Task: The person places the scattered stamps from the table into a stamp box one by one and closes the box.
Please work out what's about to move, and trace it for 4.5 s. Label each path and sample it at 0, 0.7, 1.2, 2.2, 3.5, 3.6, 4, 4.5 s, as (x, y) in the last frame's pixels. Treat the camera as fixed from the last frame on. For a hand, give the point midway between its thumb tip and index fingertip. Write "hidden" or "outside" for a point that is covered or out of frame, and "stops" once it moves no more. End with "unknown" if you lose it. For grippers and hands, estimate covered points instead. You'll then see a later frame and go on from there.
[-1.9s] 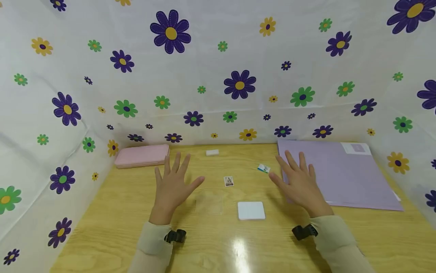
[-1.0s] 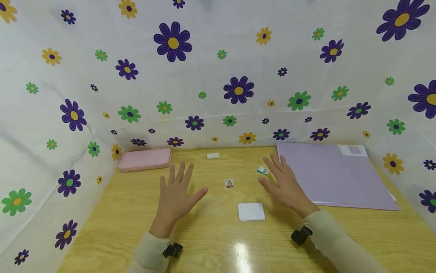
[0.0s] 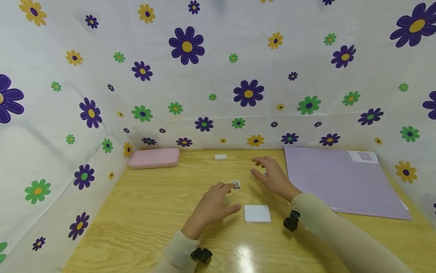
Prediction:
brown picture stamp: (236, 184) (236, 184) (236, 185) (238, 180) (250, 201) (251, 201) (251, 208) (251, 211)
left hand: (239, 194) (250, 206) (250, 211) stops
right hand: (251, 164) (240, 174) (238, 180) (242, 176) (252, 194) (252, 195) (252, 201) (251, 204)

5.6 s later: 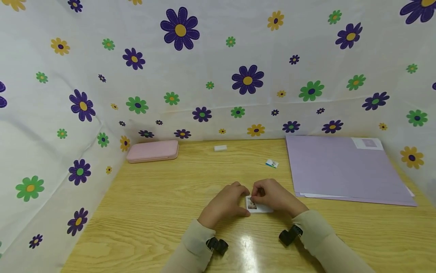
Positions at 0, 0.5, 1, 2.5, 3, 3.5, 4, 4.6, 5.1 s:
right hand: (252, 197) (251, 196) (252, 193) (266, 151) (270, 148) (268, 156) (269, 158) (271, 160) (271, 161)

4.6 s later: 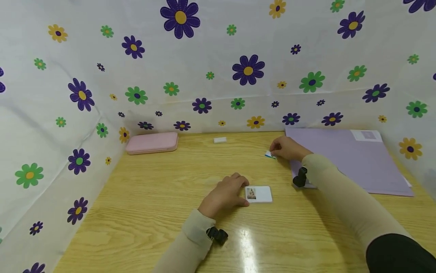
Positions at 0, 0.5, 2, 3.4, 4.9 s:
white and teal stamp: (270, 155) (270, 155) (264, 159) (260, 184) (262, 195)
right hand: (271, 153) (271, 154) (265, 156) (261, 178) (262, 188)

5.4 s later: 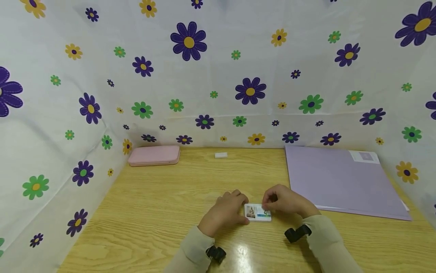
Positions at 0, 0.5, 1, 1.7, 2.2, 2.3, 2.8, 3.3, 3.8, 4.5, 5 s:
left hand: (249, 210) (249, 210) (249, 210) (249, 210) (248, 209) (248, 208) (240, 202) (225, 199) (212, 199) (209, 201) (210, 203)
right hand: (263, 205) (261, 202) (262, 205) (260, 205) (260, 202) (259, 198) (249, 193) (238, 193) (226, 197) (224, 202) (223, 202)

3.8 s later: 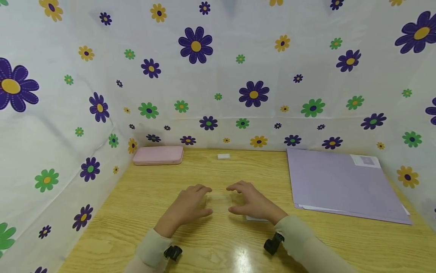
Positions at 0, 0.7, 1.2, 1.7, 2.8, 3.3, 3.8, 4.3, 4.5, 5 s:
clear plastic box lid: (219, 205) (218, 205) (218, 205) (220, 204) (243, 203) (257, 206) (261, 209) stops
left hand: (214, 198) (212, 200) (212, 203) (213, 203) (238, 201) (247, 205) (252, 208) stops
right hand: (228, 196) (226, 201) (225, 202) (228, 201) (253, 201) (263, 206) (266, 208) stops

